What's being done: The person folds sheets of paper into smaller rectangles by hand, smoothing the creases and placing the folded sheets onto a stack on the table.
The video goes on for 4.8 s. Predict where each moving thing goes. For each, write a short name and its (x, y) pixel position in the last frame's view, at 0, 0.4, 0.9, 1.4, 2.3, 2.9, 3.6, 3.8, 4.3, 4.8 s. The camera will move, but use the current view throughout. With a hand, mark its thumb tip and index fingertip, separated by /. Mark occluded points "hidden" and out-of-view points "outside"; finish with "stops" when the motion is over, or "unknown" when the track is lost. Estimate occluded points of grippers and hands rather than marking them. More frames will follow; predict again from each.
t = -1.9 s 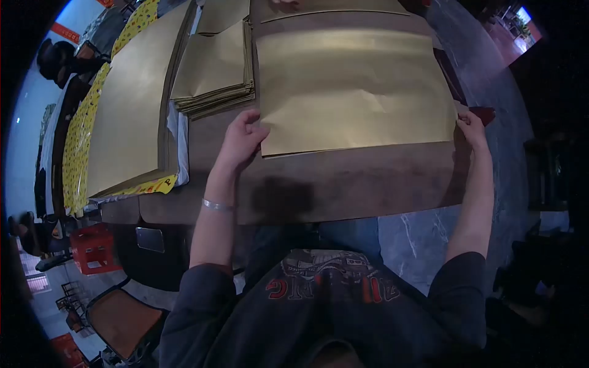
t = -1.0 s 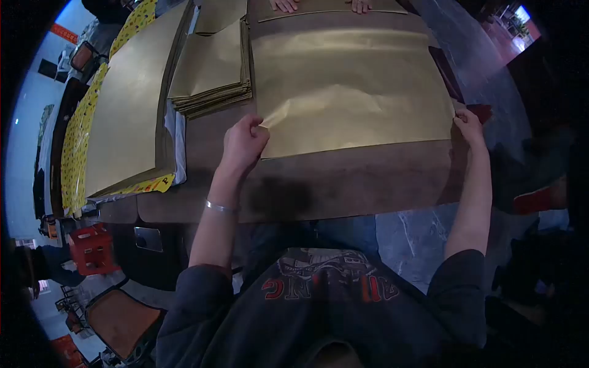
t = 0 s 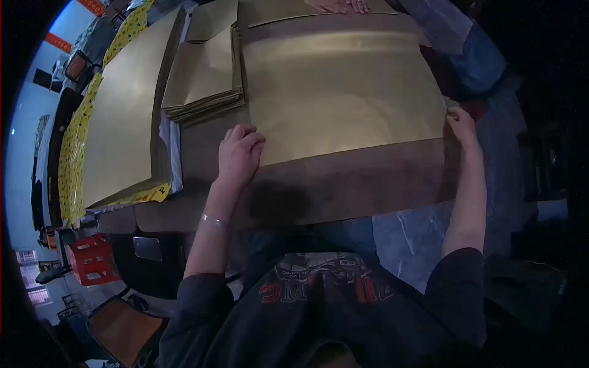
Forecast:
large gold paper sheet: (344, 95) (347, 93) (343, 94) (363, 92) (359, 85) (347, 82) (350, 90) (348, 86) (349, 85) (354, 84)
left hand: (260, 144)/(261, 140) (260, 145)/(265, 141) (254, 153)/(259, 152) (315, 141)/(320, 129) (316, 145)/(323, 123) (336, 131)/(342, 105) (291, 51)/(275, 36) (293, 52)/(285, 38) (295, 54)/(291, 40) (327, 62)/(324, 45)
right hand: (448, 117)/(450, 110) (379, 121)/(379, 111) (356, 124)/(357, 112) (357, 126)/(358, 116) (331, 116)/(333, 94) (369, 56)/(379, 46) (368, 54)/(377, 45) (333, 58)/(340, 43) (362, 45)/(373, 34) unknown

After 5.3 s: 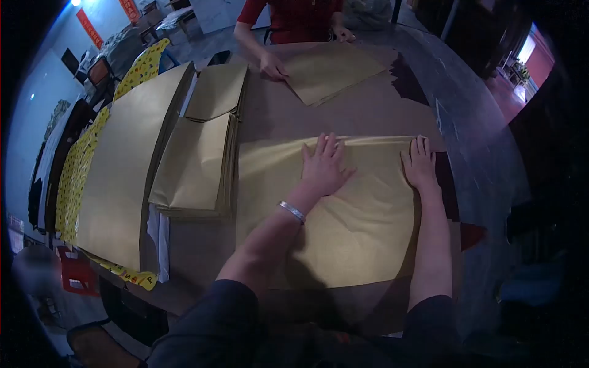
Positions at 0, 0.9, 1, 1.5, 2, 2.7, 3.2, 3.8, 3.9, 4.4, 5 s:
large gold paper sheet: (339, 212) (347, 207) (351, 210) (349, 210) (339, 210) (338, 210) (353, 208) (354, 212) (356, 213) (359, 224) (338, 215)
left hand: (353, 170)/(340, 142) (286, 159)/(267, 136) (286, 159)/(268, 136) (284, 158)/(267, 136) (398, 173)/(392, 146) (289, 150)/(272, 127) (278, 145)/(270, 128) (278, 144)/(271, 126) (283, 149)/(275, 130) (301, 274)/(306, 251) (222, 286)/(224, 280)
right hand: (404, 152)/(417, 139) (305, 171)/(311, 146) (324, 162)/(332, 139) (408, 149)/(418, 134) unknown

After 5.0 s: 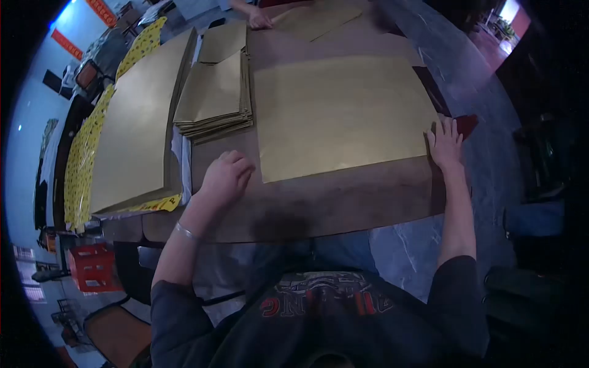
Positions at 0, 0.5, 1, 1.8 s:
left hand: (250, 174)/(252, 167) (268, 179)/(273, 177) (266, 179)/(269, 174) (264, 167)/(266, 158)
right hand: (425, 131)/(435, 117) (404, 140)/(411, 125) (324, 155)/(325, 135) (297, 167)/(297, 157)

